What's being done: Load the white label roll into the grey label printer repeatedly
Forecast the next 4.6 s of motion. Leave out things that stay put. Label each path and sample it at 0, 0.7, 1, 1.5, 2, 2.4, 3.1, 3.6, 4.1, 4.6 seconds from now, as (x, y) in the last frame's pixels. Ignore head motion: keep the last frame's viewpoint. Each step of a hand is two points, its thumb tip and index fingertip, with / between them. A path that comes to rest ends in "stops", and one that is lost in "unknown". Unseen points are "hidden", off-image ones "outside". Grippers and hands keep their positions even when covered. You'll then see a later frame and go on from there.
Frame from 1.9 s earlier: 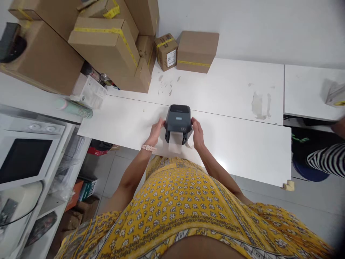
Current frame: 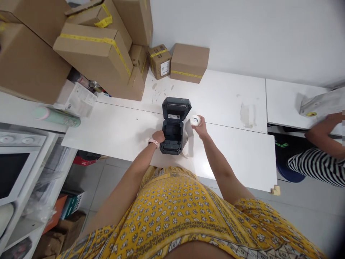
small white label roll with dark core: hidden (190, 138) (191, 136) (171, 138) stops
left hand: (165, 137)/(164, 136) (165, 137)/(164, 137) (165, 137)/(164, 136) (165, 137)/(163, 136) (167, 136)/(163, 137) (167, 136)/(163, 137) (172, 143)/(165, 139) unknown
right hand: (191, 125)/(197, 117) (189, 141)/(190, 136) (189, 136)/(186, 133) (169, 138)/(170, 137) (169, 138)/(169, 133) (166, 144)/(168, 134) (167, 147)/(170, 135) (172, 156)/(171, 147) (178, 143)/(179, 137) (177, 138)/(182, 129)

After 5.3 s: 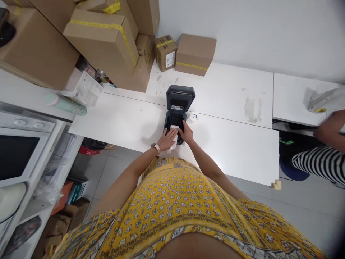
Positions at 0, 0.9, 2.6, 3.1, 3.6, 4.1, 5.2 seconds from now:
grey label printer: (176, 116) (175, 126) (175, 127) (174, 126) (175, 127) (176, 120) hidden
left hand: (175, 141)/(178, 132) (175, 158)/(173, 162) (174, 143)/(175, 145) (167, 147)/(165, 148) (163, 127)/(168, 129) (162, 114)/(164, 115) unknown
right hand: (179, 128)/(183, 121) (178, 135)/(174, 129) (177, 139)/(176, 130) (174, 140)/(173, 134) (174, 143)/(176, 133) (186, 105)/(192, 91) (173, 132)/(171, 129)

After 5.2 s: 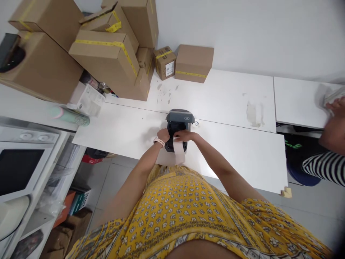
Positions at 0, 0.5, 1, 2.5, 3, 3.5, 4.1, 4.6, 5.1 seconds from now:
large white label roll: (196, 124) hidden hidden (205, 120) (176, 129) stops
small white label roll with dark core: (177, 138) (185, 124) (190, 124) hidden hidden (196, 135) stops
right hand: (175, 140)/(173, 137) (181, 126)/(178, 116) (191, 127)/(187, 124) (199, 123)/(206, 117) (174, 136)/(173, 126) (174, 138)/(173, 131) (174, 154)/(172, 144) (175, 155)/(172, 145) (176, 149)/(175, 142)

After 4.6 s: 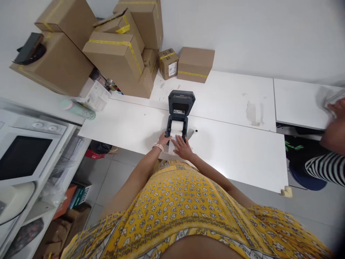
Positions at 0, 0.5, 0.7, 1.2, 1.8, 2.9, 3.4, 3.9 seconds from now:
grey label printer: (178, 119) (178, 118) (178, 119) (177, 128) stops
left hand: (173, 136)/(170, 132) (173, 139)/(170, 136) (173, 140)/(169, 137) (155, 133)/(155, 129) (177, 131)/(175, 121) (175, 149)/(174, 150) (164, 132)/(165, 131) (166, 129)/(170, 133)
right hand: (174, 150)/(172, 140) (176, 143)/(174, 136) (194, 100)/(197, 91) (180, 130)/(178, 127) (178, 135)/(178, 126) (181, 138)/(181, 129) (176, 135)/(187, 125) (184, 135)/(188, 131)

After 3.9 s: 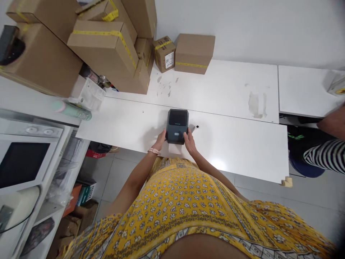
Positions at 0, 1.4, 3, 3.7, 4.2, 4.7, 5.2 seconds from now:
grey label printer: (177, 127) (178, 114) stops
large white label roll: (177, 123) (177, 123) (194, 113) stops
small white label roll with dark core: (196, 127) (196, 127) (196, 127) (197, 127) (174, 129) stops
left hand: (165, 128)/(170, 131) (170, 126)/(168, 128) (169, 126)/(169, 126) (169, 127)/(167, 127) (170, 126)/(168, 128) (172, 127)/(168, 127) (174, 137)/(165, 128)
right hand: (185, 132)/(188, 128) (187, 103)/(187, 94) (190, 118)/(197, 110) (195, 125)/(194, 125) (172, 129)/(174, 126) (175, 128)/(175, 127) (177, 129)/(175, 126)

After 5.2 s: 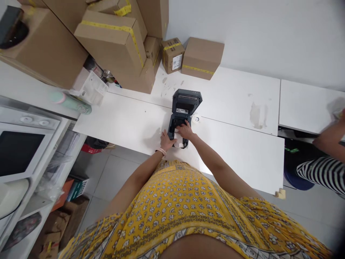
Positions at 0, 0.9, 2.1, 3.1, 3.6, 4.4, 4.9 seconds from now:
grey label printer: (182, 119) (181, 118) (182, 120) (180, 130) stops
left hand: (175, 139)/(166, 129) (178, 153)/(181, 140) (176, 157)/(180, 145) (176, 139)/(174, 129) (177, 144)/(169, 132) (178, 152)/(175, 153) (167, 130)/(169, 131)
right hand: (179, 131)/(176, 129) (179, 130)/(175, 130) (194, 102)/(193, 93) (181, 144)/(180, 135) (182, 143)/(180, 135) (180, 145)/(178, 137) (178, 145)/(178, 138)

